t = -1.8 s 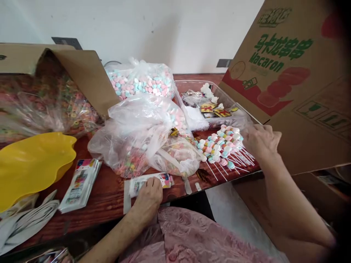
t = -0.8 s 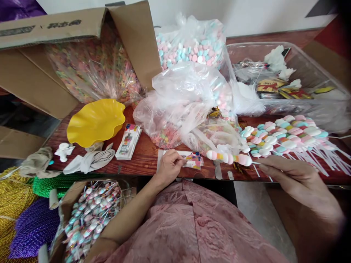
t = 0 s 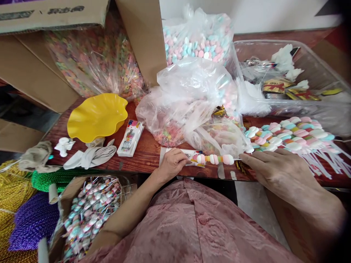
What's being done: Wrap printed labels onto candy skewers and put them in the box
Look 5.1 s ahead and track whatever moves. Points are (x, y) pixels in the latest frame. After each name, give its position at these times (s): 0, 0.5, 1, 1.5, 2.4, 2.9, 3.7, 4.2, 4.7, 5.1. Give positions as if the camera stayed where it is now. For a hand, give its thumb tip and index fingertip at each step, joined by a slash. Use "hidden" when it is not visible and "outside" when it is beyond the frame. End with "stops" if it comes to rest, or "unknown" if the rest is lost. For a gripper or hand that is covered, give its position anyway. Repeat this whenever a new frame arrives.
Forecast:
pastel marshmallow candy skewer: (214, 159) (214, 162) (207, 165) (198, 164) (204, 160) (199, 159) (197, 167) (199, 161) (198, 163) (197, 163)
clear printed candy wrapper: (189, 159) (191, 160) (193, 160) (193, 163) (194, 164) (194, 160) (191, 169) (195, 167) (197, 165) (198, 164)
left hand: (189, 159)/(188, 162) (191, 161)/(189, 164) (192, 164)/(195, 159) (207, 175)/(198, 164) (194, 174)/(192, 172) (205, 177)/(205, 167) (200, 198)/(190, 177) (206, 185)/(197, 172) (212, 183)/(205, 170) (213, 181)/(208, 168)
right hand: (255, 163)/(244, 164) (262, 169)/(243, 165) (250, 170)/(234, 172) (236, 169)/(218, 163) (238, 155)/(227, 155) (233, 156)/(218, 154) (231, 160)/(217, 159) (233, 150)/(223, 153) (222, 160)/(214, 162) (203, 166)/(203, 167)

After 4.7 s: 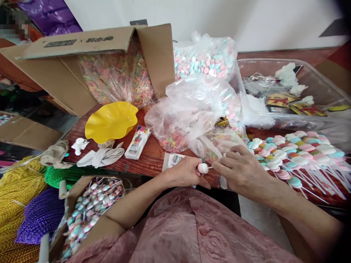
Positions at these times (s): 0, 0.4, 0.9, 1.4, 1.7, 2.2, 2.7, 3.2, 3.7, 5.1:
pastel marshmallow candy skewer: (200, 169) (199, 169) (199, 168) (197, 163) (194, 169) (186, 177) (183, 181) (190, 179) (197, 177) (197, 178)
clear printed candy wrapper: (198, 170) (199, 169) (200, 168) (198, 165) (194, 168) (186, 177) (183, 181) (191, 179) (199, 176) (198, 178)
left hand: (212, 189)/(206, 177) (213, 187)/(209, 175) (207, 156)/(201, 164) (199, 152)/(202, 152) (200, 158)/(199, 163) (202, 168)/(196, 174) (196, 178)/(193, 182) (193, 191)/(190, 194) (201, 176)/(199, 182) (208, 173)/(205, 176)
right hand: (223, 167)/(215, 169) (204, 172)/(204, 173) (209, 161)/(202, 162) (201, 157)/(200, 162) (201, 157)/(196, 158) (204, 166)/(198, 166) (202, 178)/(191, 173) (197, 184)/(198, 192) (259, 185)/(255, 186) (247, 179)/(239, 176)

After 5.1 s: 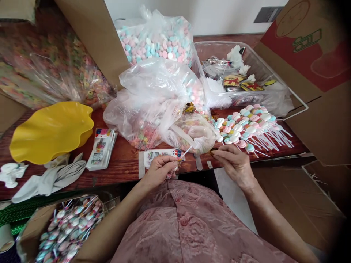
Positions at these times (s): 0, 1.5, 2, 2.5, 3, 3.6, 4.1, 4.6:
pastel marshmallow candy skewer: (172, 170) (171, 168) (164, 168) (163, 175) (153, 187) (162, 152) (144, 191) hidden
clear printed candy wrapper: (173, 170) (171, 168) (165, 168) (163, 175) (153, 187) (163, 153) (144, 191) hidden
gold twist tie: (212, 153) (174, 156) (173, 161) (175, 166) hidden hidden (133, 174) hidden
left hand: (180, 163)/(180, 166) (177, 157)/(178, 162) (171, 156)/(170, 163) (177, 167)/(172, 172) (174, 197)/(173, 190) (179, 184)/(176, 182) (135, 186)/(136, 169) (81, 217)/(80, 217)
right hand: (215, 157)/(208, 156) (179, 157)/(170, 155) (175, 161)/(178, 159) (177, 166)/(177, 170) (176, 185)/(178, 185) (167, 147)/(166, 155) (133, 173)/(137, 177) (139, 206)/(131, 207)

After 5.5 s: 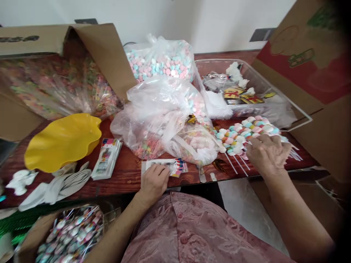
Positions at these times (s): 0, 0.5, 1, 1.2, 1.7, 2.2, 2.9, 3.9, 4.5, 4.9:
pastel marshmallow candy skewer: hidden hidden hidden (194, 163) (190, 165) (178, 169) (175, 173) (170, 167) (174, 181) (164, 194)
clear printed candy wrapper: (167, 167) (168, 166) (168, 167) (168, 167) (170, 167) (172, 168) (174, 172) (172, 168) (175, 179) (164, 194)
left hand: (168, 173)/(170, 172) (166, 170)/(168, 169) (165, 166)/(163, 170) (165, 166)/(162, 169) (165, 168)/(164, 171) (167, 171)/(168, 169) (175, 176)/(174, 172) (171, 160)/(170, 164) (174, 167)/(176, 172) (178, 180)/(174, 190)

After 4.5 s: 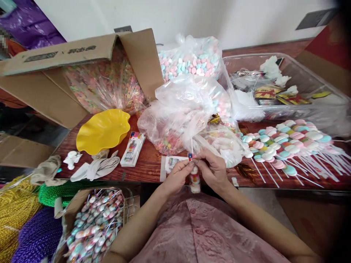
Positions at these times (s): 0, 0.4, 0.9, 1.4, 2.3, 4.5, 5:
pastel marshmallow candy skewer: (195, 178) (185, 189) (189, 187) (193, 186) (191, 178) (196, 155) (175, 163)
clear printed candy wrapper: (195, 176) (185, 189) (190, 187) (195, 185) (191, 178) (196, 155) (175, 163)
gold twist tie: hidden hidden hidden hidden (229, 165) hidden (173, 156)
left hand: (196, 164)/(197, 169) (199, 178)/(193, 187) (194, 177)/(192, 184) (195, 186)/(194, 193) (198, 174)/(199, 177) (203, 198)/(201, 208) (186, 171)/(188, 164)
right hand: (196, 159)/(194, 161) (200, 175)/(192, 173) (202, 177)/(196, 173) (214, 183)/(212, 183) (230, 170)/(226, 167) (195, 153)/(195, 157) (181, 159)/(179, 163)

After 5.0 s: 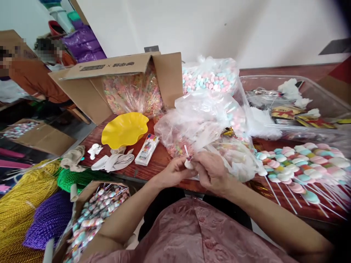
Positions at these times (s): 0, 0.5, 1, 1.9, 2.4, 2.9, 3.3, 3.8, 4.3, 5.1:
pastel marshmallow candy skewer: (189, 165) (138, 196) hidden hidden hidden hidden hidden hidden hidden hidden
clear printed candy wrapper: (189, 164) (138, 196) hidden hidden hidden hidden hidden hidden hidden hidden
pastel marshmallow candy skewer: hidden hidden hidden hidden (286, 170) (259, 172) (234, 173) (221, 184) (217, 181) (208, 179)
clear printed candy wrapper: (191, 170) (191, 170) (195, 173) (195, 172) (196, 173) (198, 175) (198, 176) (199, 177) stops
gold twist tie: (189, 159) (148, 196) hidden hidden hidden hidden hidden hidden hidden hidden
left hand: (200, 173)/(201, 169) (137, 197)/(142, 198) (195, 180)/(199, 176) (194, 170)/(196, 172) (195, 169)/(194, 173) (196, 172)/(197, 174) (193, 172)/(195, 174) (192, 171)/(191, 173) (194, 174)/(194, 176) (194, 171)/(200, 169)
right hand: (197, 161)/(193, 165) (176, 194)/(172, 194) (236, 166)/(231, 163) (315, 184)/(311, 183) (308, 177)/(311, 183) unknown

